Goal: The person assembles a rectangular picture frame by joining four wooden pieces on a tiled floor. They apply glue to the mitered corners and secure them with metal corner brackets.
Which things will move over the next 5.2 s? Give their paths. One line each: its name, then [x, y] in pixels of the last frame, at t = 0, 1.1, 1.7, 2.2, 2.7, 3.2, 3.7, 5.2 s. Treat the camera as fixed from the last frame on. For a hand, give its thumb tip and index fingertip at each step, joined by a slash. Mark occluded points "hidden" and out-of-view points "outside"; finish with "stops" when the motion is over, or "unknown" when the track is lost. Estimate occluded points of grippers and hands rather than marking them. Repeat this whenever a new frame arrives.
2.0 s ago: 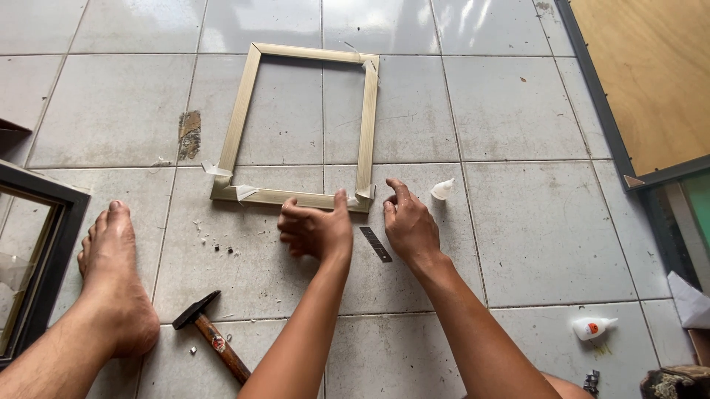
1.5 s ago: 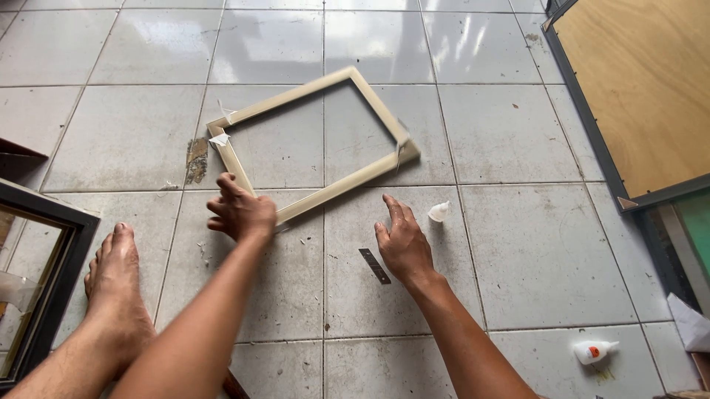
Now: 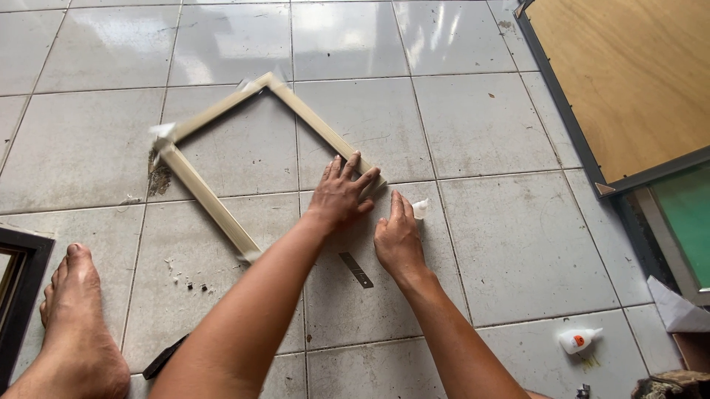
light wooden picture frame: [270, 172] [295, 156] stops
left hand: [368, 202]/[376, 169] [368, 249]/[357, 229] [340, 217]/[345, 203] [357, 245]/[372, 222] [354, 245]/[370, 220] [352, 247]/[368, 220] [354, 243]/[370, 216] [350, 241]/[349, 223]
right hand: [383, 224]/[393, 191] [369, 235]/[370, 243] [381, 237]/[374, 231] [370, 241]/[371, 230] [385, 228]/[375, 221] [363, 226]/[378, 219] [367, 229]/[378, 217] [364, 219]/[371, 233]

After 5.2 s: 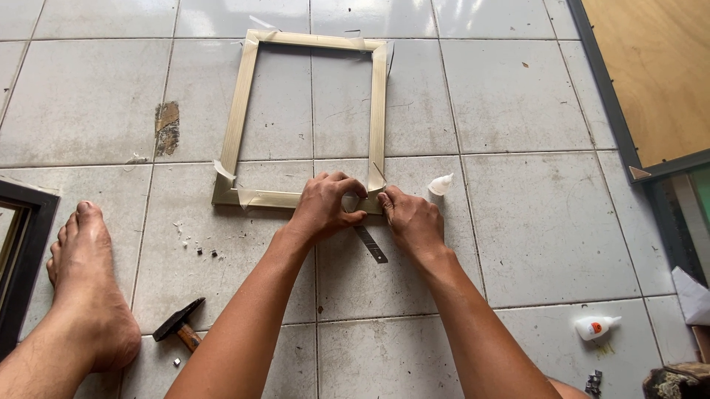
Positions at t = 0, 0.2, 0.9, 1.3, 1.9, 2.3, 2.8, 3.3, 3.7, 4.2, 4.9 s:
small white glue bottle: [439, 185] [439, 185] [439, 185] [439, 185] [439, 185] [439, 185] [439, 185] [439, 185] [437, 188] [409, 220] [407, 221]
left hand: [364, 213]/[364, 196] [365, 216]/[366, 199] [365, 215]/[367, 200] [365, 215]/[367, 201] [366, 215]/[367, 200] [366, 215]/[367, 200] [370, 219]/[380, 189] [371, 219]/[384, 195] [373, 212]/[384, 187] stops
right hand: [381, 191]/[387, 207] [383, 195]/[389, 210] [384, 195]/[390, 210] [383, 196]/[390, 211] [382, 195]/[391, 211] [382, 196]/[391, 210] [385, 195]/[390, 210] [461, 200]/[451, 203] [429, 191]/[437, 192] [406, 230]/[412, 221] [405, 230]/[410, 222]

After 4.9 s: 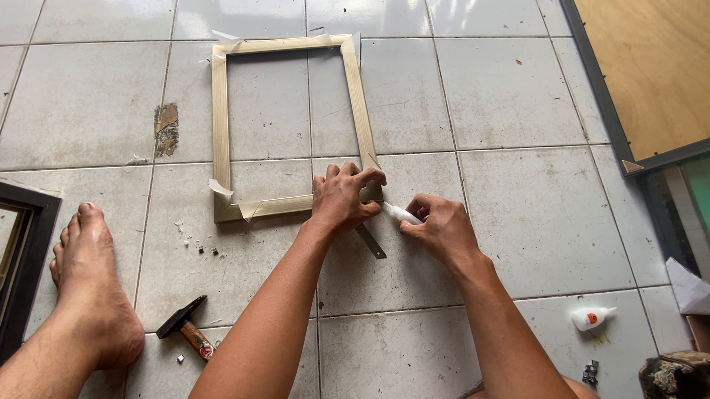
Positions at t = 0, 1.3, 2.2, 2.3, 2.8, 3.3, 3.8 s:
small white glue bottle: [405, 215] [405, 213] [405, 213] [408, 211] [439, 183] stops
right hand: [403, 225]/[407, 217] [402, 219]/[408, 217] [401, 219]/[408, 217] [405, 218]/[413, 216] [429, 191]/[451, 173] [396, 215]/[387, 216] [398, 199]/[386, 193]

